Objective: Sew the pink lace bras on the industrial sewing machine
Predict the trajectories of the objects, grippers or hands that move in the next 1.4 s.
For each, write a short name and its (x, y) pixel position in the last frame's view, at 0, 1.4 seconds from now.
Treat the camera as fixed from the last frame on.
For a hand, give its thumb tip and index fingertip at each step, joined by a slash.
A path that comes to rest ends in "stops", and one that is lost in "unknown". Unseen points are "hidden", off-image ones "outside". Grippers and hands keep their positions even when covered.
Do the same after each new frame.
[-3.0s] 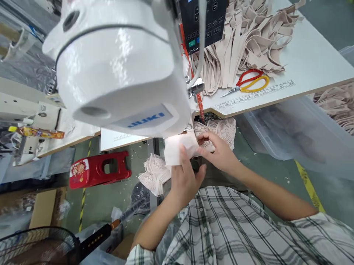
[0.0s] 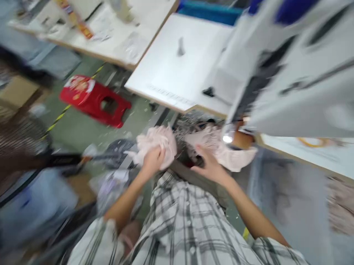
pink lace bra piece: (157, 144) (221, 180)
left hand: (162, 152)/(158, 162) (246, 166)/(247, 161)
right hand: (188, 170)/(189, 160) (298, 116)/(298, 119)

